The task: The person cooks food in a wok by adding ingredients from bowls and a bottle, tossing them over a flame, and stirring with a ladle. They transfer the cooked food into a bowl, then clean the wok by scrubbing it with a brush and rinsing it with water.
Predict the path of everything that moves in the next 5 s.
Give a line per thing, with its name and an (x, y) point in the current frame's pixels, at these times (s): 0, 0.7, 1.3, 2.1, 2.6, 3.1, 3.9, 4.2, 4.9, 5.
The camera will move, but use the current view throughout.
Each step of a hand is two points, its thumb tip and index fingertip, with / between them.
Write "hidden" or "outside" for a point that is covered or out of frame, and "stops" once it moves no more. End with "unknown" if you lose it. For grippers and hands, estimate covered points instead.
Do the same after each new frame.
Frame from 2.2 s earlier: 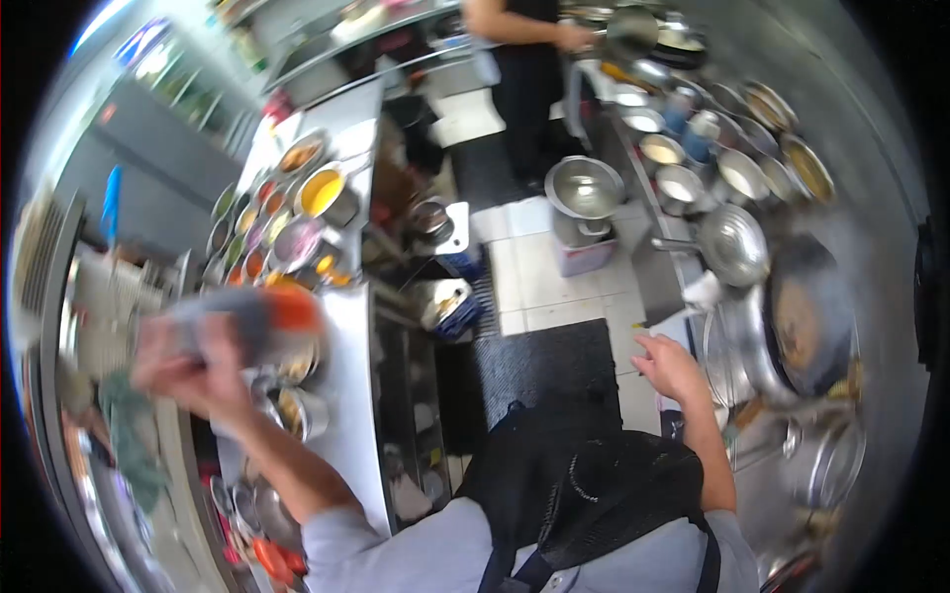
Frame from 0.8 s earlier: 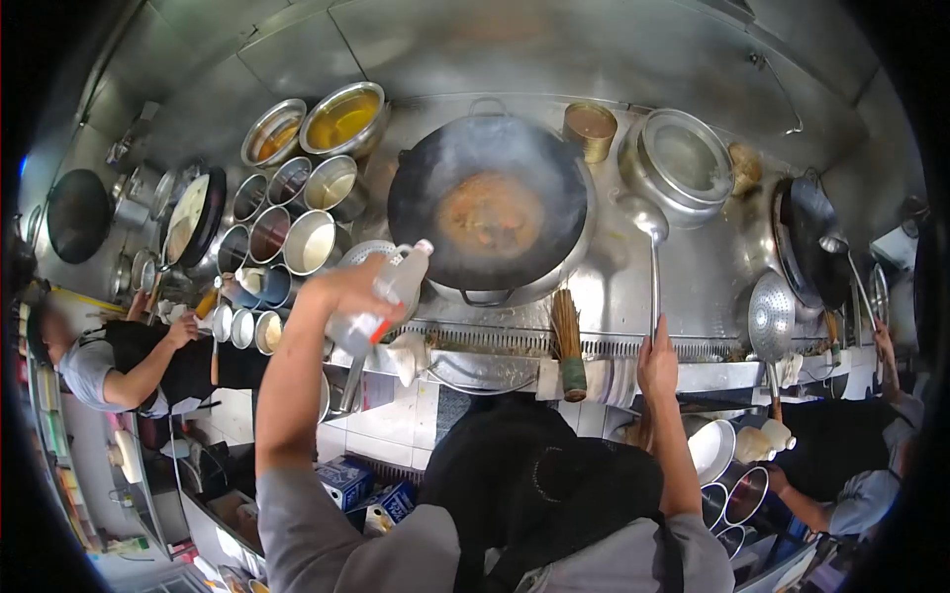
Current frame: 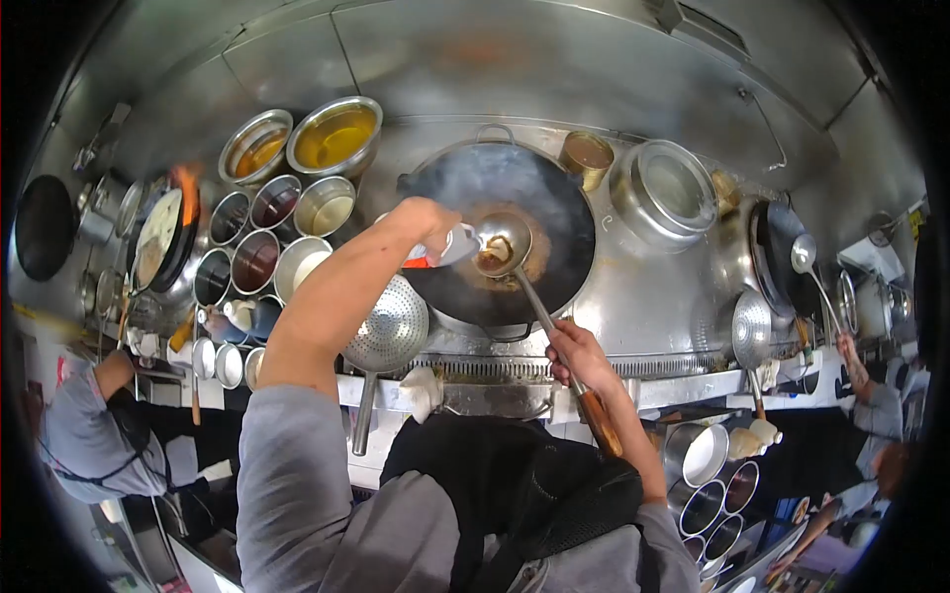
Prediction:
plastic sauce bottle with orange label: (442, 246) (462, 260) (476, 265) outside hidden hidden hidden hidden hidden hidden
long steel ladle with wooden handle: (534, 302) (573, 299) (584, 298) hidden hidden (519, 270) (540, 278) (549, 255) (467, 239) (447, 241)
left hand: (428, 262)/(448, 224) (447, 277)/(462, 236) (470, 287)/(475, 234) outside unknown
right hand: (552, 328)/(542, 322) (593, 319)/(580, 317) (606, 314)/(593, 314) (521, 283)/(518, 279) (491, 313)/(493, 312) (519, 280)/(515, 283) (564, 317)/(563, 291) (588, 307)/(580, 279) (497, 342)/(502, 317) (479, 345)/(485, 321)

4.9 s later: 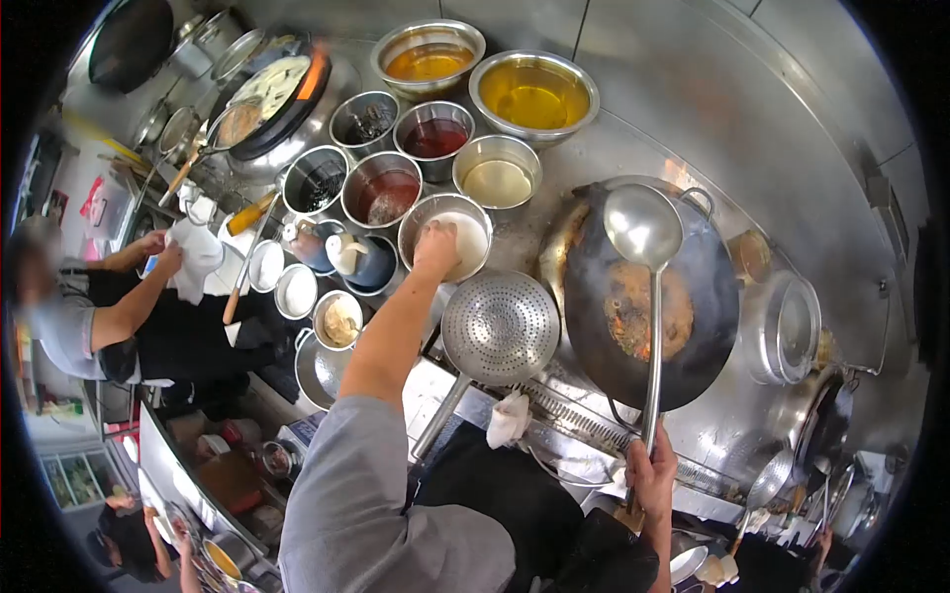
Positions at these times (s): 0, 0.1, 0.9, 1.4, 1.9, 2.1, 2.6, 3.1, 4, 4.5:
long steel ladle with wooden handle: (656, 319) (639, 310) (596, 344) (620, 387) (632, 378) (638, 388) (599, 378) (590, 375) (694, 394) (701, 382)
left hand: (456, 253)/(450, 228) (457, 251)/(451, 228) (537, 223)/(534, 207) (560, 227)/(549, 215) (444, 244)/(433, 241) (445, 242)/(437, 237) (450, 239)/(447, 238) (493, 237)/(488, 230) (354, 465)/(342, 453) (372, 588)/(365, 587)
right hand: (635, 439)/(646, 412) (621, 438)/(631, 410) (605, 431)/(594, 413) (626, 463)/(616, 456) (647, 461)/(627, 444) (651, 466)/(632, 445) (614, 470)/(603, 464) (595, 465)/(591, 465) (686, 449)/(702, 421) (693, 399)/(705, 383)

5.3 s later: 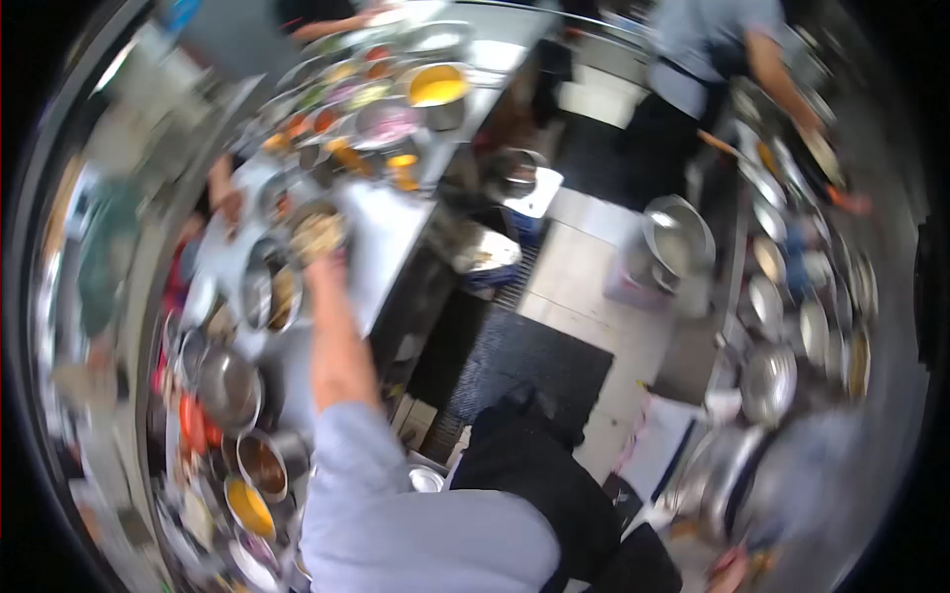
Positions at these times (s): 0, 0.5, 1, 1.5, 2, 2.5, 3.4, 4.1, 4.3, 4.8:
long steel ladle with wooden handle: (745, 533) (745, 532) (748, 545) (755, 526) (760, 519) (769, 515) (715, 569) (763, 539) (751, 526) (755, 550)
small steel ingredient bowl: (316, 234) (419, 217) (783, 399) (823, 435) (846, 425) (854, 426) (834, 504) (842, 441) (804, 340) (397, 241)
left hand: (314, 236)/(312, 232) (382, 240)/(388, 245) (725, 366)/(734, 350) (775, 394)/(782, 387) (797, 388)/(801, 387) (800, 388)/(803, 389) (816, 462)/(819, 463) (794, 395)/(798, 391) (723, 313)/(723, 305) (382, 265)/(374, 258)
right hand: (742, 540)/(734, 529) (728, 543)/(739, 544) (715, 565)/(733, 567) (716, 546)/(732, 549) (719, 543)/(735, 544) (740, 539)/(748, 541) outside (721, 564)/(741, 560) (733, 536)/(747, 529) outside/(728, 590)

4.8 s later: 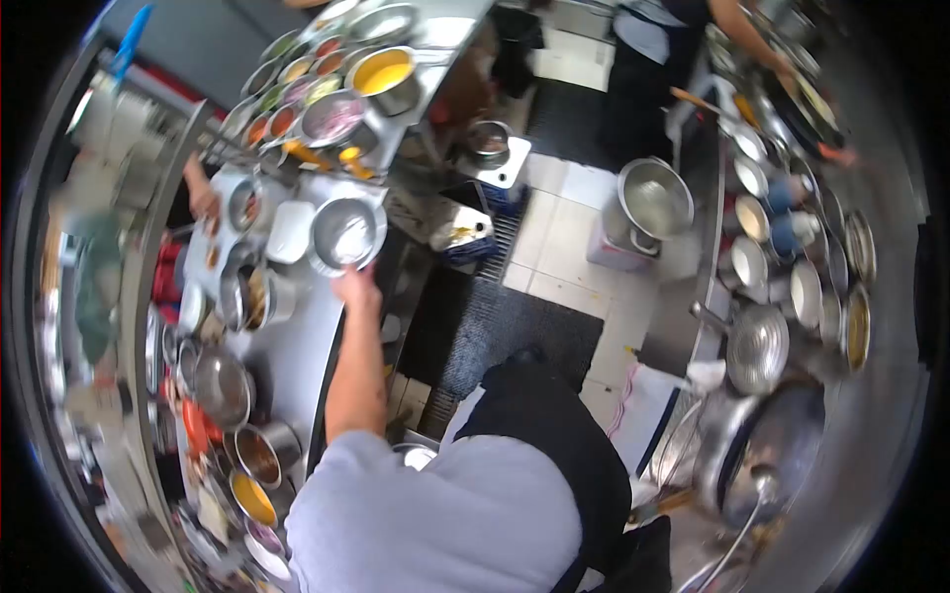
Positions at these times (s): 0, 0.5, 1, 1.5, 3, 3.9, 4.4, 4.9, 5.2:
long steel ladle with wooden handle: (742, 534) (738, 521) (758, 489) (741, 553) (743, 528) (738, 524) (742, 524) (740, 523) (742, 533)
small steel ingredient bowl: (347, 234) (299, 350) (317, 345) hidden hidden hidden hidden hidden hidden
black wok: (775, 452) (775, 452) (775, 452) (775, 452) (769, 460) (762, 464) (761, 466) (766, 455) (768, 454)
white folded cloth: (707, 374) (707, 374) (707, 374) (707, 379) (722, 463) (723, 475) (729, 474) (723, 455) (724, 413)
left hand: (348, 255)/(342, 249) (313, 361)/(313, 355) (522, 332)/(525, 324) (703, 383)/(715, 362) (726, 470)/(727, 469) (733, 483)/(729, 483) (739, 482)/(735, 482) (734, 463)/(730, 460) (740, 421)/(735, 400)
right hand: outside/(713, 575) (703, 545)/(714, 542) (735, 511)/(744, 505) outside (685, 566)/(704, 565) (697, 569)/(715, 558) (702, 575)/(718, 562) (676, 557)/(691, 558) (708, 545)/(712, 549)

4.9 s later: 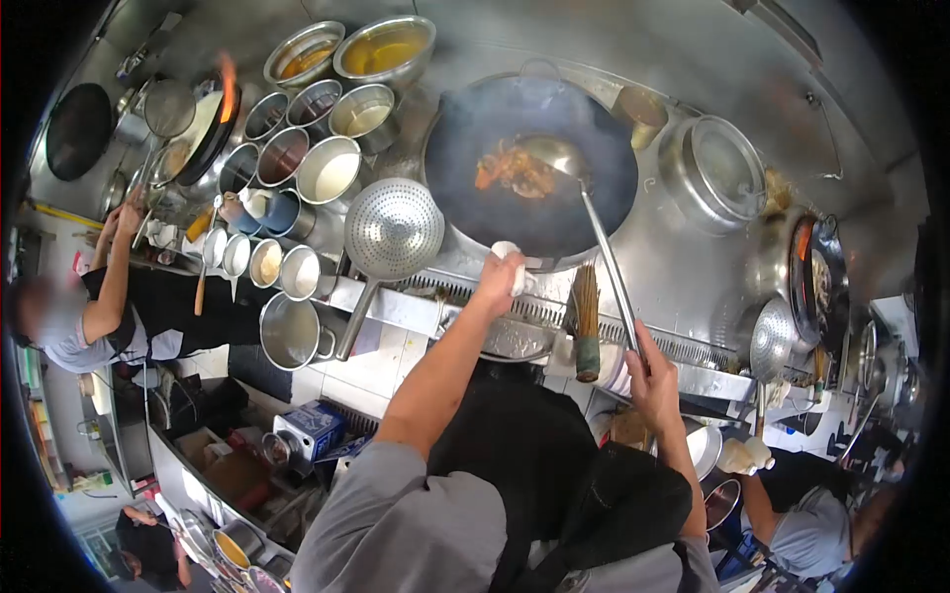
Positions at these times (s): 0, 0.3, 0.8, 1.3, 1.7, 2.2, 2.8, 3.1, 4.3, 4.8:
long steel ladle with wooden handle: (600, 240) (624, 212) (629, 224) (496, 159) (460, 174) (511, 197) (583, 228) (662, 243) (591, 321) (613, 320)
black wok: (530, 168) (528, 165) (528, 165) (528, 165) (528, 165) (528, 165) (528, 165) (528, 165) (523, 222) (530, 236)
white folded cloth: (512, 267) (450, 293) (409, 304) (409, 308) (409, 308) (409, 308) (417, 306) (459, 279) (511, 336) (510, 347)
left hand: (523, 248)/(522, 247) (456, 270)/(441, 268) (409, 305)/(381, 279) (342, 175)/(343, 174) (347, 156)/(344, 154) (363, 127)/(363, 120) (425, 308)/(407, 291) (458, 269)/(464, 259) (525, 314)/(526, 310) (524, 327)/(524, 327)
right hand: (630, 352)/(641, 319) (632, 281)/(644, 259) (652, 310)/(655, 280) (527, 258)/(536, 227) (499, 268)/(504, 239) (559, 283)/(556, 264) (644, 292)/(633, 263) (737, 332)/(727, 292) (678, 394)/(669, 361) (690, 386)/(679, 355)

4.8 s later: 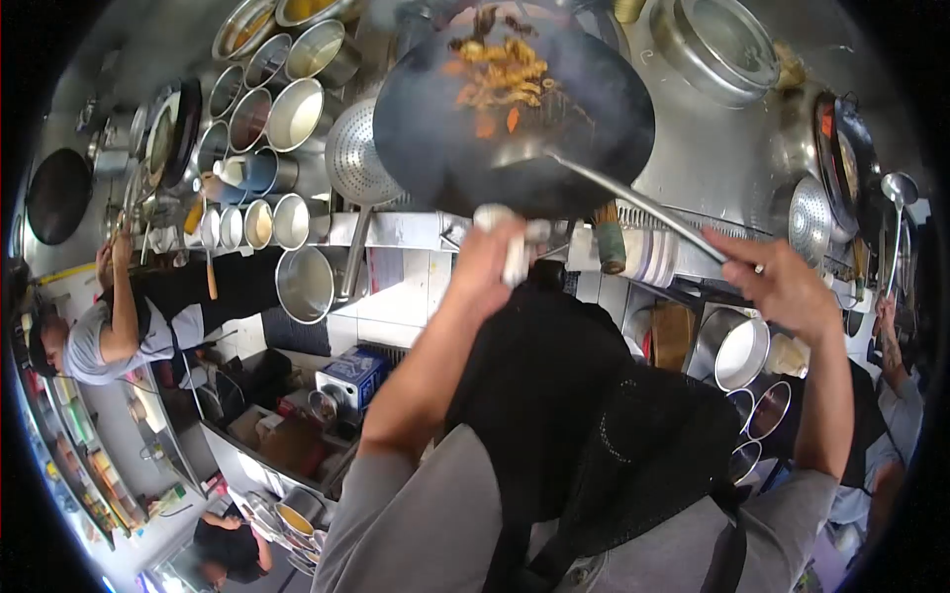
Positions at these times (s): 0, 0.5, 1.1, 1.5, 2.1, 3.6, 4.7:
long steel ladle with wooden handle: (623, 193) (599, 169) (586, 102) (486, 4) outside (603, 173) (565, 140)
black wok: (514, 119) (512, 110) (506, 53) (514, 52) (499, 53) (507, 83) (503, 87)
white folded cloth: (506, 240) (504, 219) (510, 153) (517, 155) (508, 154) (506, 215) (489, 208)
left hand: (521, 216)/(523, 218) (518, 192)/(519, 190) (526, 134)/(524, 134) (530, 144)/(521, 140) (522, 132)/(523, 133) (517, 199)/(521, 196) (511, 188)/(512, 183)
right hand: (730, 268)/(711, 230) (715, 238)/(693, 199) (672, 227)/(669, 183) (556, 77)/(551, 44) outside (708, 258)/(693, 213) (635, 228)/(632, 190)

